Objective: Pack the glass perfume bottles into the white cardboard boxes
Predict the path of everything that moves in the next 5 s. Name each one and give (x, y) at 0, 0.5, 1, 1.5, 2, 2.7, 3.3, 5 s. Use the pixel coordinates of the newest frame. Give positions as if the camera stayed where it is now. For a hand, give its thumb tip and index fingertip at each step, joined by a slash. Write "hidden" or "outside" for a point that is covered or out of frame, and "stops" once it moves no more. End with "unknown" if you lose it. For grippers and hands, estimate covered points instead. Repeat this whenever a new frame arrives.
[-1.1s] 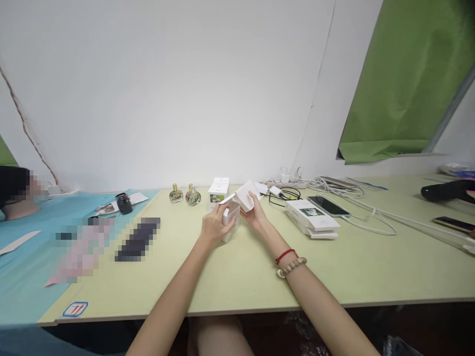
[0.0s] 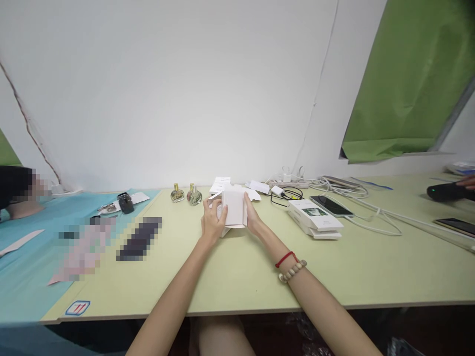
white perfume box with yellow picture: (225, 227) (225, 227) (231, 227) (229, 226) (227, 225) (229, 227) (224, 206) (225, 206)
white cardboard insert: (234, 207) (233, 207) (237, 205) (235, 204) (234, 196) (237, 201) (244, 195) (248, 197)
left hand: (226, 208)/(223, 203) (222, 206)/(222, 198) (242, 228)/(229, 200) (239, 222)/(225, 204) (219, 203)/(222, 202) (226, 209)/(227, 206) (229, 211)/(221, 203) (229, 213)/(222, 203)
right hand: (242, 192)/(229, 197) (238, 196)/(229, 197) (235, 199)/(235, 196) (235, 198)/(231, 198) (251, 190)/(232, 195) (242, 193)/(230, 197) (249, 191)/(247, 186) (253, 190)/(254, 186)

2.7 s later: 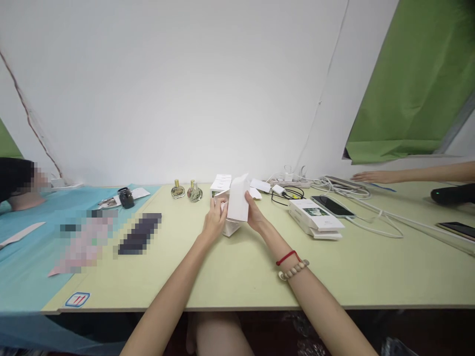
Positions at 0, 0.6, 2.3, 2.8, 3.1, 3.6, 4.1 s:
white perfume box with yellow picture: (229, 224) (225, 203) (226, 203) (227, 204) (228, 206) (230, 204) (231, 202)
white cardboard insert: (238, 199) (245, 193) (250, 195) (249, 193) (248, 192) (245, 191) (244, 190)
left hand: (227, 206)/(227, 203) (229, 209)/(222, 200) (229, 211)/(223, 200) stops
right hand: (243, 191)/(231, 195) (251, 188)/(249, 184) (255, 188)/(255, 184) (254, 186)/(257, 183) (243, 190)/(265, 177) (242, 192)/(256, 176) (235, 195)/(256, 177)

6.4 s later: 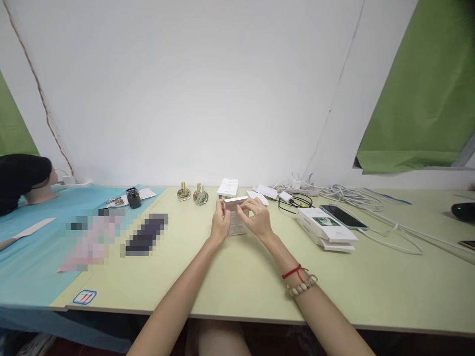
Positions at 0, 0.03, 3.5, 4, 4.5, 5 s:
white perfume box with yellow picture: (236, 218) (236, 218) (187, 245) (195, 238) (203, 232) (211, 227)
round glass perfume bottle with gold cap: (183, 193) (183, 193) (178, 191) (178, 200) (223, 219) (234, 213)
left hand: (228, 210)/(228, 202) (227, 210)/(228, 203) (203, 219)/(200, 244) unknown
right hand: (239, 207)/(240, 212) (239, 207)/(239, 212) (181, 200)/(186, 191) (183, 209)/(184, 193) (223, 228)/(228, 204) (234, 218)/(238, 203)

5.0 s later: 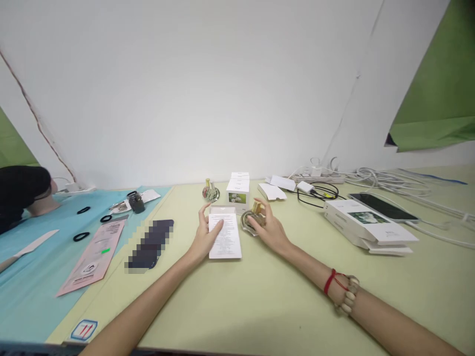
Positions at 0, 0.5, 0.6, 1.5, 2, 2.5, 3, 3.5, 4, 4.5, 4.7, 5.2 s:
white perfume box with yellow picture: (224, 234) (242, 261) (244, 266) (244, 247) (237, 238) (234, 234) (233, 235) (235, 236) stops
round glass perfume bottle with gold cap: (252, 220) (256, 214) (251, 217) (245, 229) (238, 229) hidden hidden hidden hidden hidden hidden hidden
left hand: (223, 221)/(210, 206) (246, 243)/(233, 227) (251, 249)/(236, 229) (242, 247)/(228, 238) (237, 244)/(224, 233) (233, 241)/(220, 217) (229, 235)/(229, 224) (224, 226)/(227, 221) (225, 231)/(227, 222) (223, 228)/(231, 222) stops
right hand: (250, 220)/(252, 202) (260, 212)/(272, 192) (254, 218)/(264, 196) (242, 233)/(238, 218) (250, 227)/(243, 223) (255, 225)/(240, 222) (250, 222)/(249, 217) (248, 225)/(250, 208) (246, 230)/(246, 229) (247, 227)/(241, 224) (247, 226)/(241, 223) (246, 224)/(238, 220)

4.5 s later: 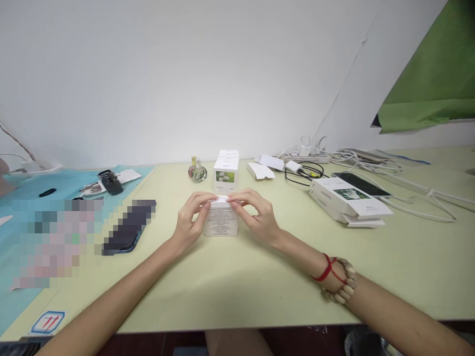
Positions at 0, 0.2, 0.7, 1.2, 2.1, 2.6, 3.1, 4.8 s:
white perfume box with yellow picture: (221, 217) (222, 217) (221, 218) (220, 218) (221, 217) (222, 215) (220, 216) (228, 183)
left hand: (209, 206)/(217, 201) (209, 207)/(219, 201) (210, 203)/(219, 199) (214, 209)/(223, 201) (216, 211)/(227, 201) (216, 209)/(224, 200) (230, 230)/(227, 208) (230, 215)/(220, 205)
right hand: (235, 206)/(228, 202) (235, 204)/(228, 201) (234, 202)/(225, 198) (232, 210)/(224, 204) (228, 214)/(230, 202) (226, 217)/(228, 198) (230, 217)/(228, 190) unknown

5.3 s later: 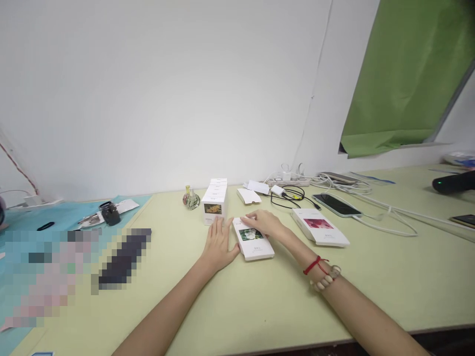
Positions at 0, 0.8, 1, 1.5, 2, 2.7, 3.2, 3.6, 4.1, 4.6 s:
white perfume box with green picture: (252, 238) (232, 223) (197, 203) (181, 213) (182, 218) (213, 237) (247, 255) (237, 248) (234, 250) (188, 234)
left hand: (237, 244)/(233, 220) (232, 233)/(225, 223) (203, 211)/(193, 208) (180, 218)/(176, 210) (177, 218)/(178, 209) (227, 239)/(225, 235) (261, 280)/(256, 249) (262, 278)/(253, 241) (261, 287)/(256, 248) (217, 238)/(219, 235)
right hand: (243, 219)/(247, 224) (237, 235)/(240, 240) (239, 232)/(240, 236) (238, 232)/(240, 235) (240, 230)/(241, 233) (250, 216)/(252, 211) (248, 213)/(252, 200) (254, 207)/(255, 194) (255, 210)/(257, 203) (264, 202)/(263, 204)

